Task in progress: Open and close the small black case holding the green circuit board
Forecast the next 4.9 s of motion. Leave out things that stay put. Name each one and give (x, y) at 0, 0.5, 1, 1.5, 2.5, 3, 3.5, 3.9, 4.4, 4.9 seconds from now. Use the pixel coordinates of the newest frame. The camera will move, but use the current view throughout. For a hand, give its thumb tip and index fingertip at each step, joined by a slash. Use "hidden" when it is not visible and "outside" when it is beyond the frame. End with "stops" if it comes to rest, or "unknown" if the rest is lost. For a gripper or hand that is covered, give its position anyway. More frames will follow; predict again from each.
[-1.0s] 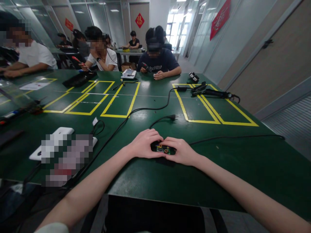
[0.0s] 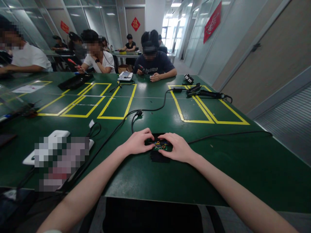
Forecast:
black case bottom half: (159, 156) (158, 150) (159, 149) (159, 149) (159, 149) (159, 149) (159, 147) stops
left hand: (153, 145)/(154, 142) (153, 141)/(155, 137) (154, 141)/(154, 137) (152, 139)/(151, 137) (151, 140)/(148, 142) (150, 143)/(148, 143) (147, 144)/(148, 143) (149, 144)/(148, 144) (151, 140)/(147, 144) (152, 141)/(149, 144)
right hand: (160, 150)/(158, 140) (159, 144)/(159, 139) (161, 143)/(158, 139) (170, 141)/(169, 138) (172, 139)/(170, 141) (170, 141)/(169, 143) (171, 142)/(169, 143) (168, 139)/(169, 146) stops

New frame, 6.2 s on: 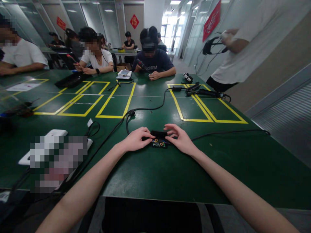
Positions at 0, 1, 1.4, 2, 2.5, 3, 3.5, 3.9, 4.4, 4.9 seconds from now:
black case lid: (159, 134) (157, 139) (157, 141) (160, 141) stops
left hand: (151, 140)/(155, 140) (150, 144)/(151, 137) (153, 148)/(155, 138) (155, 145)/(157, 140) (159, 147)/(159, 142) (161, 148)/(161, 140) (161, 146)/(163, 139) (162, 147)/(162, 135) (163, 146)/(160, 139) (162, 145)/(158, 141)
right hand: (166, 137)/(163, 129) (164, 144)/(164, 142) (164, 146)/(161, 142) (162, 147)/(158, 140) (162, 147)/(160, 143) (162, 148)/(161, 142) (164, 146)/(161, 139) (166, 144)/(160, 137) (165, 147)/(160, 139) (164, 148)/(157, 138)

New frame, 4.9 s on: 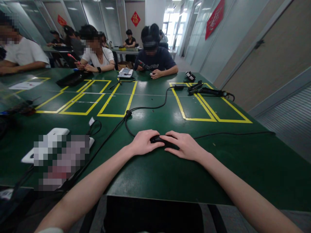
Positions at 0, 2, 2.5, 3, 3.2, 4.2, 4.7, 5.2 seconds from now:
green circuit board with black power cord: hidden hidden hidden (232, 123) (231, 121) (232, 119) (222, 120) (213, 121)
black case bottom half: (164, 144) hidden (227, 123) (229, 125) (229, 123) (230, 122) (218, 122) (209, 123)
black case lid: (164, 140) hidden (231, 117) (236, 118) (235, 118) (236, 117) (213, 122) (187, 128)
left hand: (164, 144)/(159, 140) (162, 144)/(165, 139) (162, 144)/(165, 140) (163, 145)/(165, 142) (163, 145)/(165, 142) (163, 145)/(164, 144) stops

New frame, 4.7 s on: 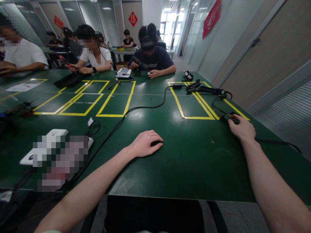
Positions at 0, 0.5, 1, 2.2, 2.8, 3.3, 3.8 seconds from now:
green circuit board with black power cord: (220, 118) (211, 119) (162, 146) (161, 145) (164, 138) (164, 141) (161, 140)
black case bottom half: (217, 120) (207, 121) (161, 153) (162, 152) (163, 152) (163, 150) (161, 149)
black case lid: (212, 120) (187, 127) (159, 134) (160, 131) (160, 128) (162, 132) (161, 131)
left hand: (162, 144)/(163, 143) (162, 145)/(163, 144) (165, 149)/(162, 140) (160, 148)/(164, 136) (161, 145)/(162, 133) (157, 141)/(158, 137) (155, 140)/(157, 137)

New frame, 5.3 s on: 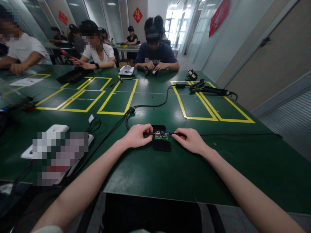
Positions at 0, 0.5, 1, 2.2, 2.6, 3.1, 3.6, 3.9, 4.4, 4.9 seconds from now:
green circuit board with black power cord: (160, 135) (163, 145) (160, 141) stops
left hand: (150, 137)/(150, 136) (151, 145)/(148, 145) (151, 141)/(148, 143) (153, 133)/(149, 140) (154, 133)/(150, 138) (155, 133)/(150, 137) (155, 132)/(149, 137) (154, 131)/(150, 126) (154, 134)/(156, 130) (150, 128)/(155, 133)
right hand: (172, 135)/(176, 139) (172, 143)/(173, 147) (171, 141)/(168, 142) (168, 137)/(170, 144) (167, 136)/(169, 143) (166, 136)/(171, 143) (166, 137)/(170, 140) (167, 137)/(165, 131) (168, 134)/(170, 134) (167, 137)/(167, 133)

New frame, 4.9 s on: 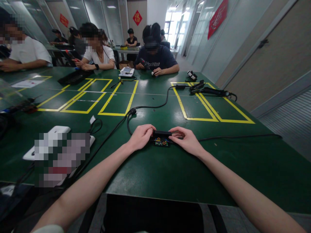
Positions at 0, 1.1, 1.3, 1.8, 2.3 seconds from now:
black case lid: (162, 134) (163, 139) (164, 139) stops
left hand: (151, 129)/(156, 134) (159, 144)/(160, 138) (160, 144)/(160, 139) (162, 145)/(162, 138) (163, 145)/(161, 139)
right hand: (168, 138)/(168, 134) (166, 146)/(163, 138) stops

